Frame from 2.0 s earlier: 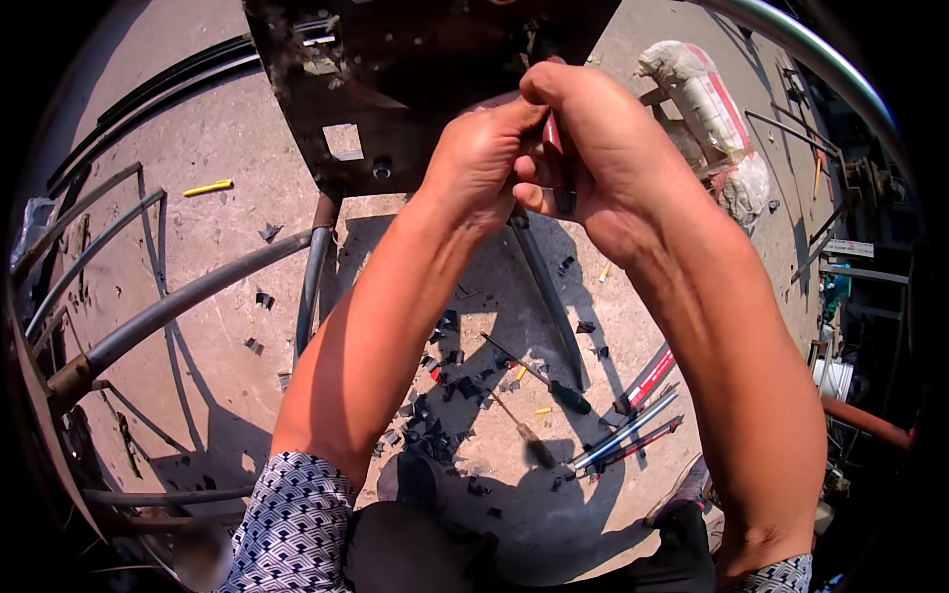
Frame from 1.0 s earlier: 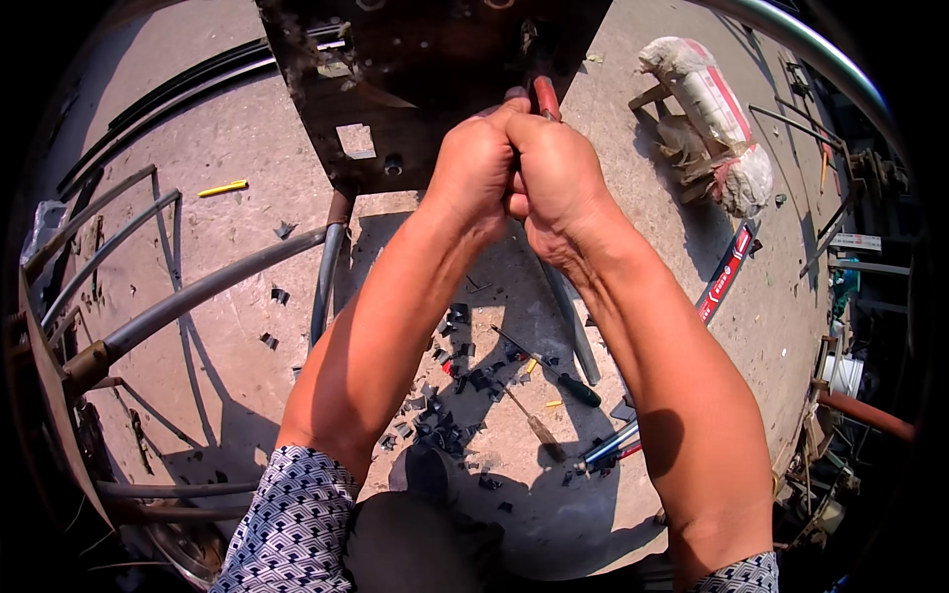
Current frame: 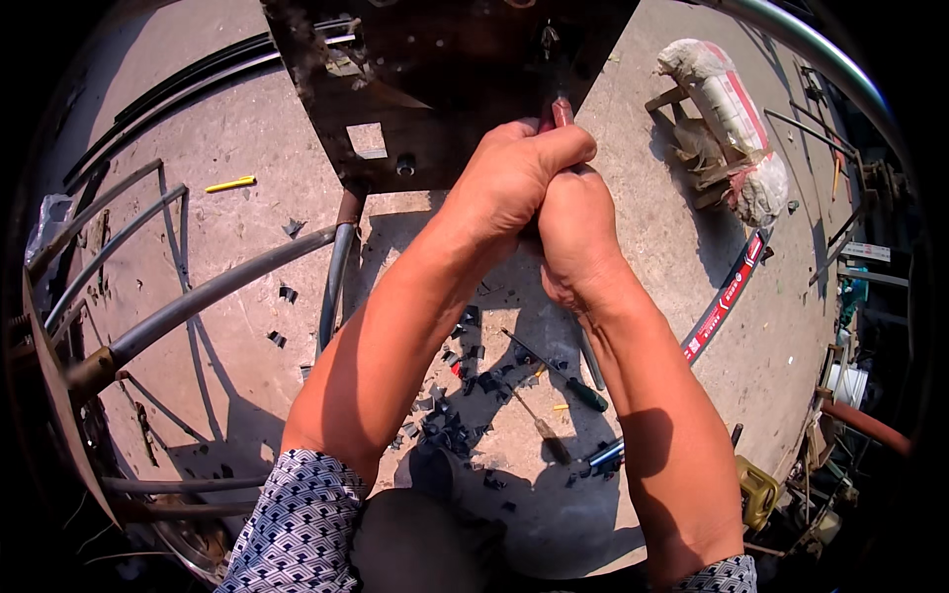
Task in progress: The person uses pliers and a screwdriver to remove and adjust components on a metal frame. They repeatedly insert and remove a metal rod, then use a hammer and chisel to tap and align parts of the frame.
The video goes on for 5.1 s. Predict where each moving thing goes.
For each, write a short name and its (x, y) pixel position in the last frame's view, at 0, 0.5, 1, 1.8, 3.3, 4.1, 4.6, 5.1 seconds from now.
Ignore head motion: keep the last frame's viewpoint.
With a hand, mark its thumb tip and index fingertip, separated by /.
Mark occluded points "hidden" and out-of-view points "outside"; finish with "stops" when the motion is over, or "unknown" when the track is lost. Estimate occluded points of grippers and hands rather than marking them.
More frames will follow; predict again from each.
red-handled pliers: (560, 114) (583, 161) (575, 116) (564, 93) (557, 141) (572, 84) (575, 78) (572, 68)
left hand: (590, 146)/(586, 161) (576, 166)/(608, 194) (562, 102)/(591, 143) (558, 106)/(574, 124) (592, 181)/(595, 199) (576, 120)/(586, 131) (567, 92)/(589, 125) (537, 61)/(574, 103)
right hand: (542, 164)/(513, 173) (565, 218)/(549, 217) (564, 144)/(558, 174) (545, 113)/(534, 135) (538, 222)/(523, 221) (544, 100)/(541, 111) (549, 112)/(561, 108) (546, 98)/(543, 105)

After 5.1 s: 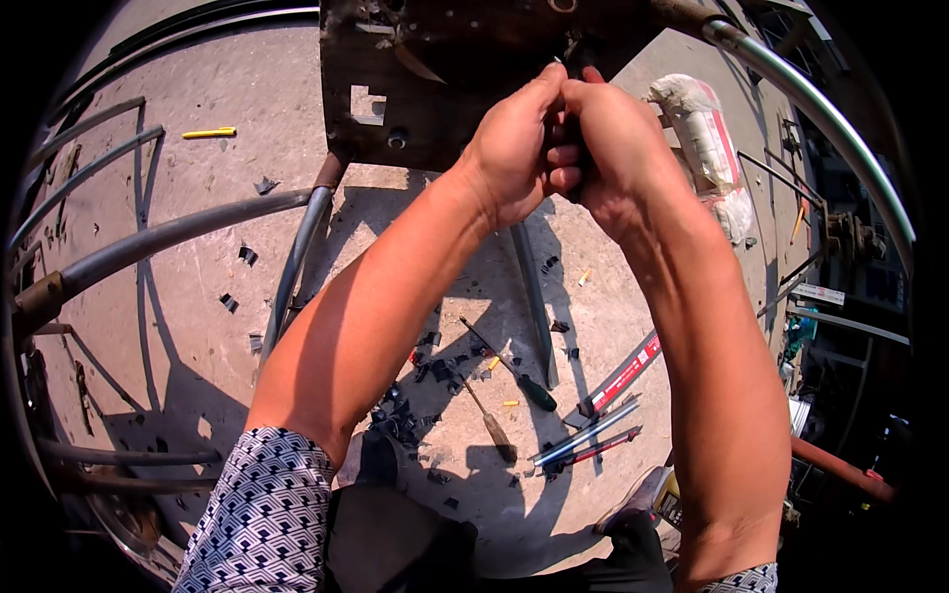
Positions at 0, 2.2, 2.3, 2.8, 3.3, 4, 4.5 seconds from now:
red-handled pliers: (586, 77) (340, 296) stops
wooden-handled screwdriver: (489, 421) (595, 187) (617, 172) (632, 122) (656, 84) (625, 48) (598, 42)
left hand: (558, 63)/(584, 107) (290, 247)/(273, 241) (294, 251)/(282, 244) (292, 255)/(286, 250) stops
right hand: (559, 98)/(553, 104) (556, 272)/(593, 235) (580, 237)/(619, 201) (593, 176)/(616, 137) (649, 112)/(659, 85) (708, 112)/(680, 91) (729, 64)/(689, 70)

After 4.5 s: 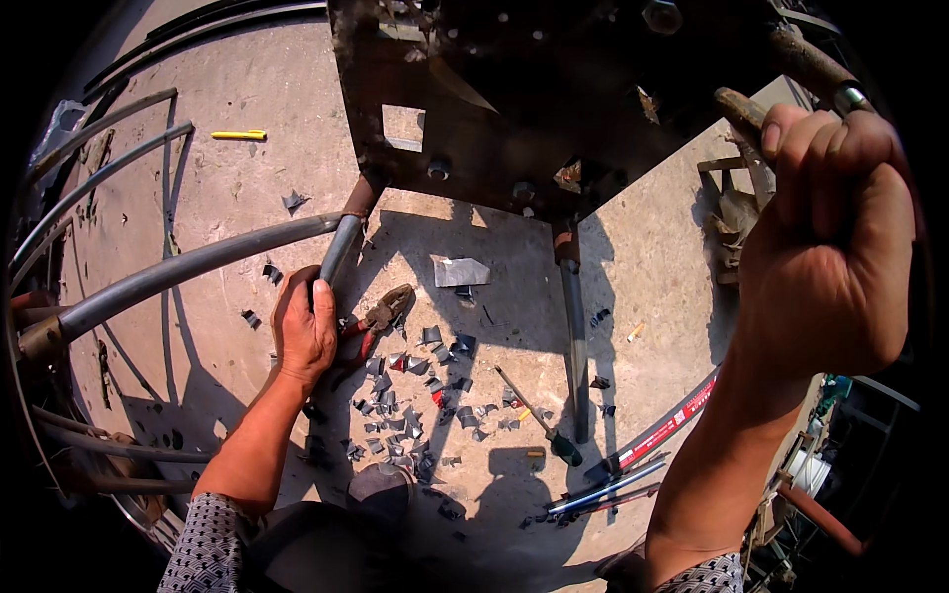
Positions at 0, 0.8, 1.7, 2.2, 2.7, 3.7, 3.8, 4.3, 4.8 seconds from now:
wooden-handled screwdriver: (744, 114) (746, 137) (725, 228) (650, 481) (498, 493) (500, 541) (500, 541) (472, 487) (474, 474)
green-handled screwdriver: (543, 423) (543, 423) (543, 423) (543, 423) (543, 423) (560, 488) (559, 505) (383, 305) (307, 343)
left hand: (319, 281)/(319, 270) (320, 280)/(319, 270) (320, 273)/(319, 263) (315, 268)/(313, 259) (314, 263)/(308, 251) (525, 466)/(566, 443) (535, 480)/(576, 452) (420, 310)/(414, 305) (348, 321)/(331, 309)
right hand: (870, 165)/(827, 163) (879, 211)/(849, 232) (783, 186)/(780, 150) (672, 330)/(692, 292) (504, 515)/(517, 501) (553, 476)/(576, 462) (546, 480)/(574, 465) (495, 487)/(501, 475) (494, 481)/(495, 469)

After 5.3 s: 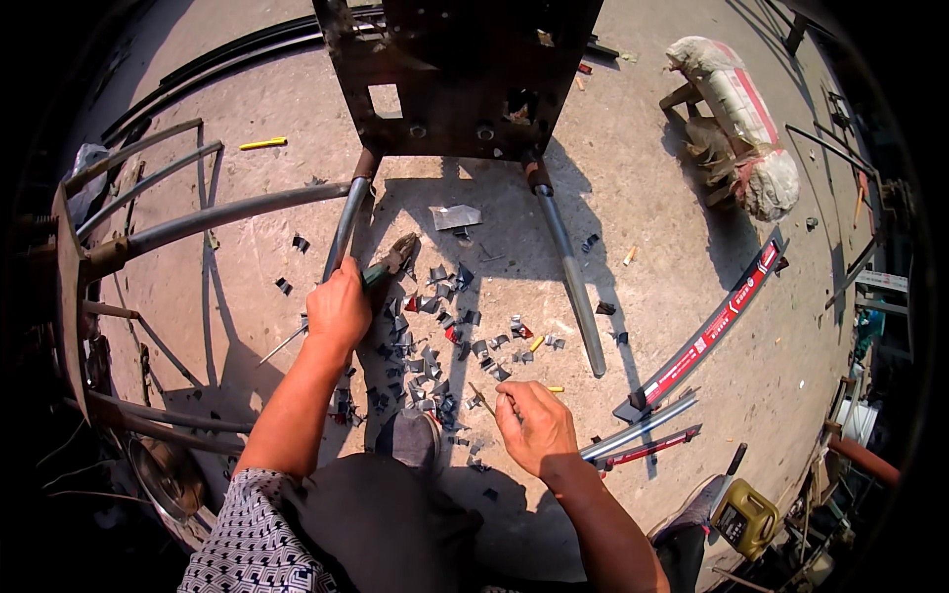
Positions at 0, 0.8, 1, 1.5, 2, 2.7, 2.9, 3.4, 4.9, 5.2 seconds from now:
red-handled pliers: (397, 258) (545, 317) (565, 326) (563, 372) (558, 368) (569, 363) (605, 363) (709, 345) (831, 259) (827, 213)
wooden-handled screwdriver: (495, 411) (513, 436) stops
green-handled screwdriver: (329, 304) (484, 321) (512, 323) (669, 156) (672, 62) (651, 28) (650, 23) (660, 36) stops
left hand: (365, 291)/(349, 279) (513, 337)/(509, 326) (533, 341)/(530, 320) (738, 248)/(753, 226) (781, 129)/(726, 98) (761, 60)/(722, 53) (761, 58)/(726, 47) (756, 77)/(722, 63) (743, 92)/(711, 67) (740, 87)/(710, 65)
right hand: (504, 402)/(505, 389) (518, 343)/(494, 325) (548, 347)/(526, 328) (544, 400)/(541, 384) (540, 405)/(535, 397) (544, 402)/(545, 377) (566, 400)/(579, 367) (633, 363)/(671, 318) (730, 200)/(774, 189) (733, 183)/(781, 178)

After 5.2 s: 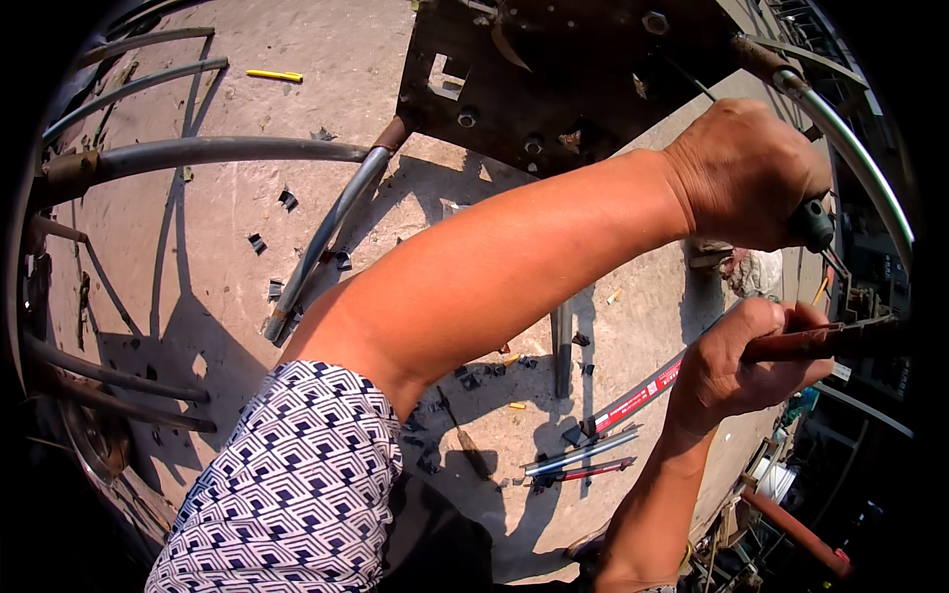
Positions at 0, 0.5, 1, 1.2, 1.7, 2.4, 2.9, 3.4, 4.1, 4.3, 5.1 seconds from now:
red-handled pliers: (823, 341) (847, 339) (823, 357) (817, 351) (836, 375) (841, 385) (840, 308) (834, 353) (826, 284) (842, 366) (807, 338)
green-handled screwdriver: (749, 141) (737, 59) (752, 136) (756, 140) (753, 142) (753, 138) (755, 132) (752, 139) (754, 131) (752, 128) (743, 137)
left hand: (798, 220)/(787, 196) (825, 142)/(803, 127) (810, 218)/(802, 187) (814, 221)/(804, 189) (807, 231)/(796, 200) (809, 222)/(793, 192) (817, 203)/(799, 167) (809, 216)/(798, 186) (813, 209)/(800, 177) (810, 204)/(799, 175) (792, 215)/(787, 190)
right hand: (770, 299)/(802, 306) (796, 287)/(821, 296) (777, 317)/(802, 316) (774, 315)/(794, 314) (783, 323)/(806, 320) (782, 291)/(811, 302) (781, 286)/(808, 292) (777, 307)/(807, 305) (757, 278)/(789, 283) (776, 293)/(801, 298) (739, 326)/(765, 321)

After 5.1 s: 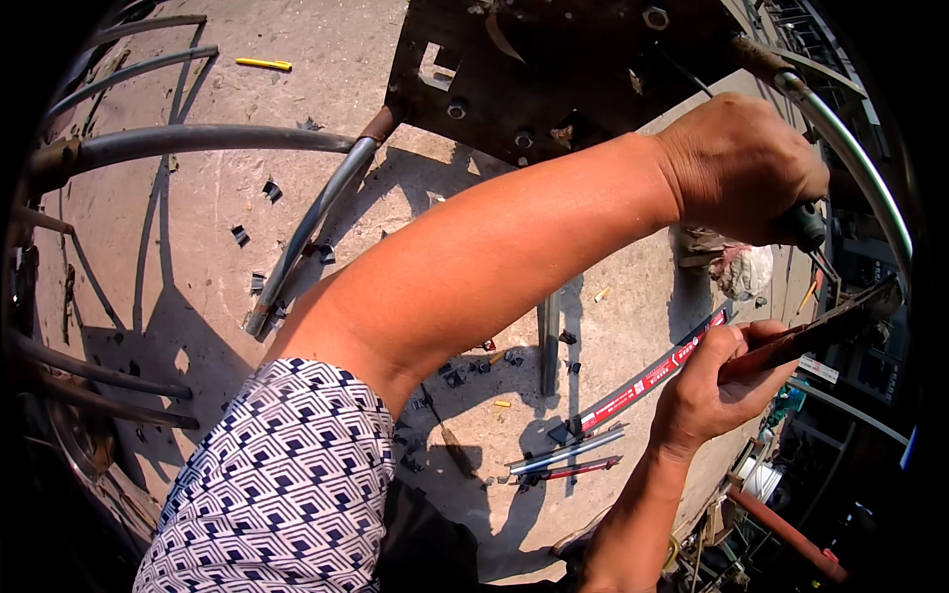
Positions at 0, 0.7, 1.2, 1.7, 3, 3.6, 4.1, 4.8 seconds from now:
red-handled pliers: (801, 341) (832, 388) (675, 270) (633, 173) (625, 126) (628, 146) (551, 350) (504, 377)
green-handled screwdriver: (741, 136) (741, 137) (571, 268) (468, 282) (462, 287) (450, 288) (475, 235) (742, 76)
left hand: (789, 216)/(784, 191) (783, 216)/(779, 194) (626, 310)/(606, 315) (511, 301)/(504, 280) (507, 311)/(496, 291) (497, 317)/(487, 293) (529, 250)/(503, 249) (816, 80)/(755, 93)
right hand: (732, 328)/(758, 323) (763, 316)/(789, 316) (630, 313)/(659, 270) (625, 185)/(596, 187) (634, 90)/(622, 101) (609, 147)/(592, 162) (536, 378)/(539, 364) (489, 407)/(495, 390)

